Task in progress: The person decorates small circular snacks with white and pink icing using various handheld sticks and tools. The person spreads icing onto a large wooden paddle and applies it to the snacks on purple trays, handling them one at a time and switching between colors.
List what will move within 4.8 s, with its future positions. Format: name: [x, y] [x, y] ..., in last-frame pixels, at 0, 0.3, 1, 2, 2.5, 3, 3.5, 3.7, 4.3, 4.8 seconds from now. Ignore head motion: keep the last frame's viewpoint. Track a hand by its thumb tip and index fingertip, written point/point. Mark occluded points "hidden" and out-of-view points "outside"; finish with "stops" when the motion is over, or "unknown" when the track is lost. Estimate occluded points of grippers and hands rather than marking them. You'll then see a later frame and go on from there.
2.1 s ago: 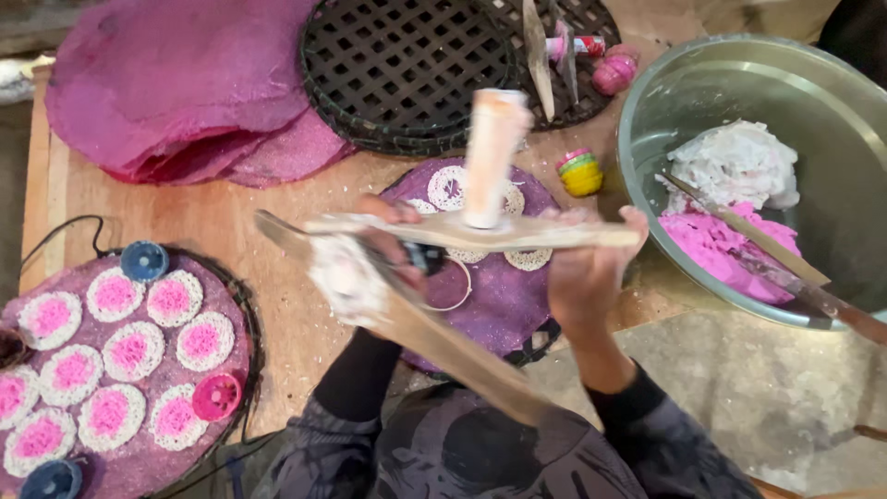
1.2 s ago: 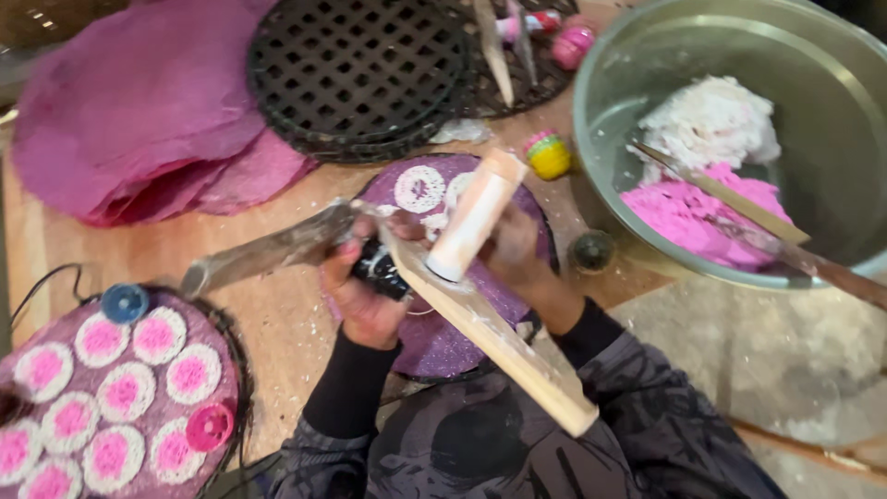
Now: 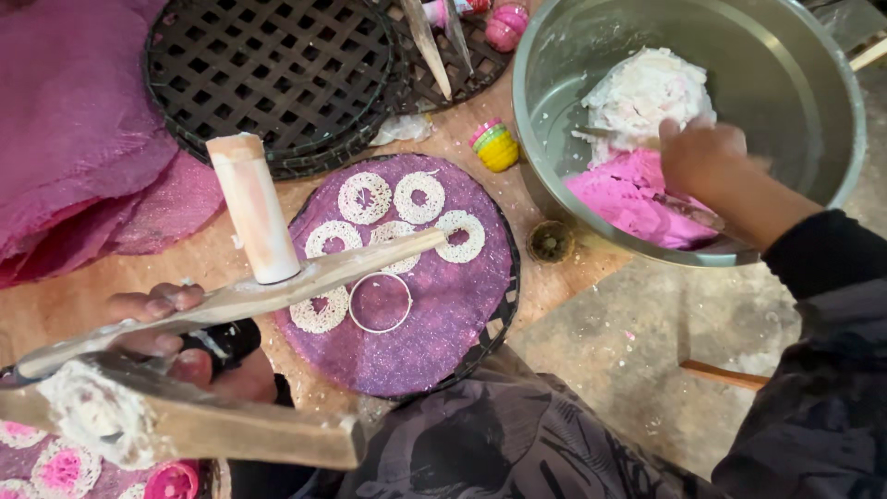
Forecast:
wooden dough press barrel with handles and black nozzle: [132, 409] [141, 426] [140, 416] [226, 342] [201, 393] [187, 400] [232, 385] [281, 345] [309, 281] [309, 295]
wooden T-shaped plunger: [272, 274] [270, 287] [252, 279] [287, 237] [239, 282] [225, 288] [222, 288] [213, 267] [224, 245] [194, 271]
short wooden spatula: [640, 140] [756, 104] [703, 159] [769, 103] [791, 8] [717, 82] [657, 145] [662, 127] [466, 298] [372, 329]
left hand: [191, 338]/[153, 344] [162, 345]/[144, 336] [134, 378]/[155, 342] [257, 288]/[221, 286] [188, 340]/[156, 338] [180, 358]/[143, 354] [218, 355]/[173, 347] [285, 327]/[226, 315] [326, 255]/[295, 249] [295, 274]/[263, 275]
right hand: [672, 157]/[672, 138] [664, 123]/[664, 125] [636, 158]/[636, 159] [690, 85]/[697, 82] [722, 18]/[732, 13] [633, 121]/[632, 122] [683, 152]/[682, 149] [701, 139]/[685, 134] [511, 280]/[499, 259] [441, 314]/[403, 292]

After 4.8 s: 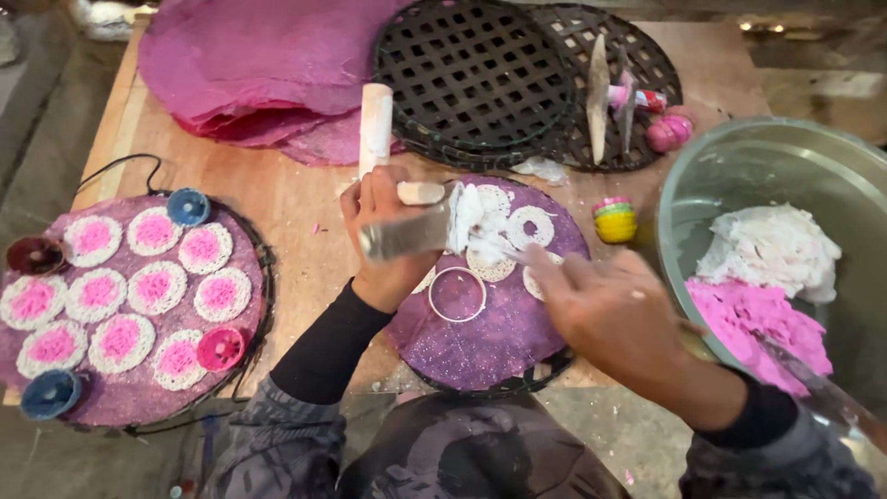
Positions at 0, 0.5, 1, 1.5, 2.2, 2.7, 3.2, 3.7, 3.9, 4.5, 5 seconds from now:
wooden dough press barrel with handles and black nozzle: [446, 225] [431, 216] [407, 196] [456, 179] [353, 189] [426, 207] [456, 282] [490, 327] [470, 286] [459, 288] [453, 296]
wooden T-shaped plunger: [381, 159] [369, 154] [357, 149] [389, 124] [493, 229] [532, 291] [592, 278] [530, 314] [512, 270] [491, 265] [481, 275]
short wooden spatula: [524, 255] [568, 255] [577, 252] [531, 275] [882, 280] [819, 278] stops
left hand: [443, 204]/[427, 189] [437, 180]/[416, 179] [431, 174]/[405, 162] [444, 165]/[425, 151] [427, 232]/[419, 211] [448, 218]/[456, 204] [490, 302]/[473, 264] [508, 340]/[498, 311] [508, 309]/[483, 263] [334, 204]/[390, 200] [339, 209]/[373, 205]
right hand: [559, 285]/[539, 251] [600, 277]/[595, 251] [610, 279]/[615, 258] [555, 304]/[550, 291] [792, 232]/[801, 232] [576, 285]/[528, 287] [583, 302]/[607, 240] [521, 357]/[544, 270] [546, 320]/[525, 300] [541, 278]/[537, 312] [522, 286]/[527, 308]

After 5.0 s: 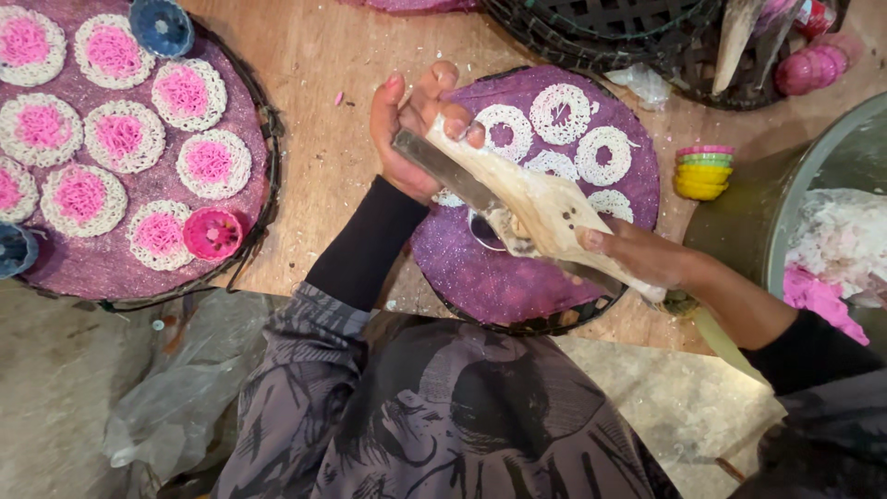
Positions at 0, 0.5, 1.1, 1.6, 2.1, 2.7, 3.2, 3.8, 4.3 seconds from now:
wooden dough press barrel with handles and black nozzle: [506, 226] [521, 207] [518, 223] [492, 161] [430, 177] [408, 191] [583, 167] [569, 177] [559, 180]
wooden T-shaped plunger: [547, 211] [565, 204] [559, 209] [545, 138] [449, 128] [454, 159] [649, 183] [626, 190] [615, 192]
thin white ring mold: [493, 225] [493, 225] [493, 225] [493, 225] [501, 218] [441, 249] [441, 244] [440, 244] [438, 232]
left hand: [394, 79]/[442, 86] [425, 82]/[467, 81] [388, 90]/[460, 67] [557, 192]/[546, 136] [487, 184]/[458, 135] [478, 206]/[453, 148] [428, 227]/[400, 207] [421, 227]/[401, 229] [418, 224]/[401, 229]
right hand: [588, 235]/[573, 250] [598, 233]/[616, 250] [593, 238]/[593, 259] [575, 222]/[585, 189] [494, 256]/[509, 179] [570, 221]/[543, 157] [617, 278]/[610, 227] [602, 274]/[610, 223] [594, 274]/[592, 235]

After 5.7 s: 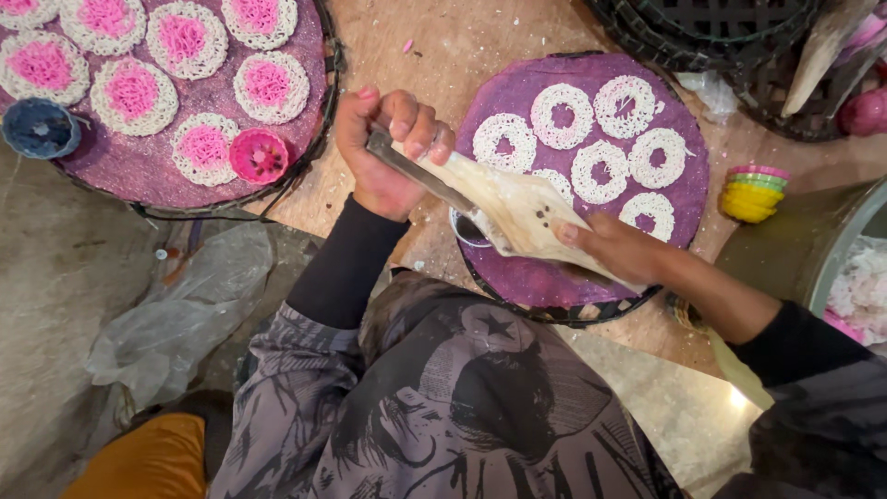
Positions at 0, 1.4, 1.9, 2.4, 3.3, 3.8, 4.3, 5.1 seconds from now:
wooden dough press barrel with handles and black nozzle: [478, 219] [510, 196] [433, 179] [450, 174] [432, 182] [501, 208] [632, 291] [656, 274]
wooden T-shaped plunger: [524, 212] [564, 193] [471, 146] [491, 145] [457, 140] [542, 182] [767, 380] outside
thin white ring mold: [475, 222] [475, 222] [475, 222] [475, 222] [603, 248] [647, 266] stops
left hand: [365, 90]/[390, 139] [539, 235]/[558, 153] [504, 187]/[500, 154] [522, 190]/[510, 147] [511, 183]/[493, 134] [569, 218]/[573, 179] [662, 297]/[683, 278] [640, 315]/[661, 282]
right hand: [560, 228]/[569, 260] [623, 223]/[623, 261] [472, 251]/[523, 181] [503, 265]/[527, 216] [579, 283]/[649, 225] [662, 282]/[724, 246] outside outside

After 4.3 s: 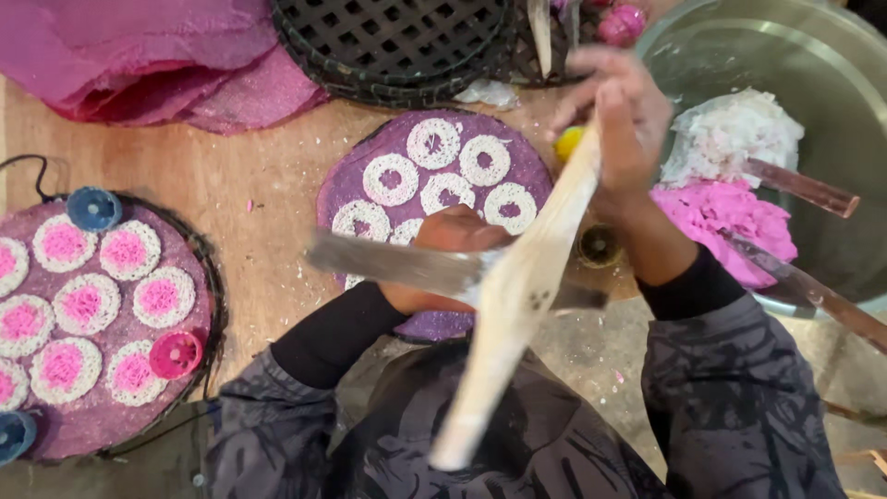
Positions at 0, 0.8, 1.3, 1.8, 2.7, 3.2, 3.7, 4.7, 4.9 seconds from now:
wooden dough press barrel with handles and black nozzle: [464, 277] [448, 258] [474, 251] [389, 267] [352, 155] [453, 188] [342, 113] [415, 168] [414, 159]
wooden T-shaped plunger: [527, 284] [622, 281] [674, 268] [514, 173] [515, 154] [459, 97] [481, 102] [557, 138] [555, 135]
left hand: [491, 264]/[489, 242] [457, 295]/[462, 259] [487, 276]/[491, 232] [464, 262]/[440, 232] [399, 168]/[389, 115] [477, 168]/[467, 130] [392, 127]/[384, 105] [462, 165]/[469, 120] [452, 162]/[459, 120]
right hand: [597, 84]/[565, 74] [633, 274]/[656, 297] [719, 213]/[743, 229] [595, 186]/[581, 185] [676, 141]/[654, 127] [509, 193]/[501, 163] [540, 220]/[549, 191] [479, 147]/[477, 136] [515, 142]/[509, 142]

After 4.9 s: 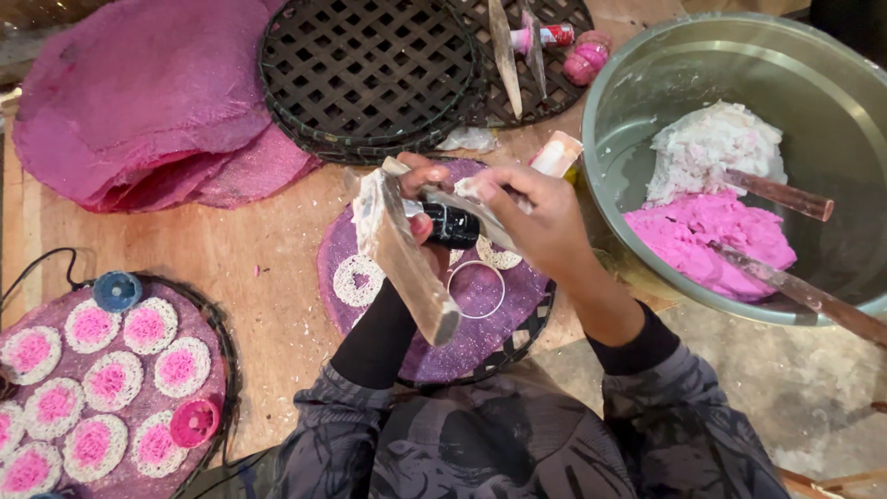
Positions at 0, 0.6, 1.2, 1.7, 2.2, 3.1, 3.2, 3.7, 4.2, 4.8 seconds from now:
wooden dough press barrel with handles and black nozzle: [395, 225] [431, 218] [432, 216] [429, 213] [439, 215] [346, 258] [341, 274] [324, 309] [330, 322] [385, 278]
wooden T-shaped plunger: [520, 187] [547, 200] [553, 201] [554, 198] [561, 202] [408, 184] [383, 187] [296, 208] [286, 229] [334, 202]
short wooden spatula: [778, 194] [778, 194] [778, 194] [778, 194] [778, 194] [778, 194] [778, 194] [731, 170] [799, 88] [664, 172]
left hand: [429, 223]/[433, 185] [479, 203]/[474, 179] [472, 212]/[463, 185] [463, 209]/[471, 186] [476, 220]/[489, 196] [361, 202]/[360, 178] [341, 196]/[364, 190] [303, 256]/[341, 249] [292, 250]/[313, 247] [365, 236]/[344, 230]
right hand: [483, 199]/[479, 198] [518, 259]/[528, 223] [503, 256]/[511, 231] [498, 256]/[499, 238] [493, 265]/[501, 205] [612, 352]/[619, 347] [629, 333]/[638, 333] [755, 172]/[760, 172] [734, 104]/[739, 111] [654, 180]/[660, 181]

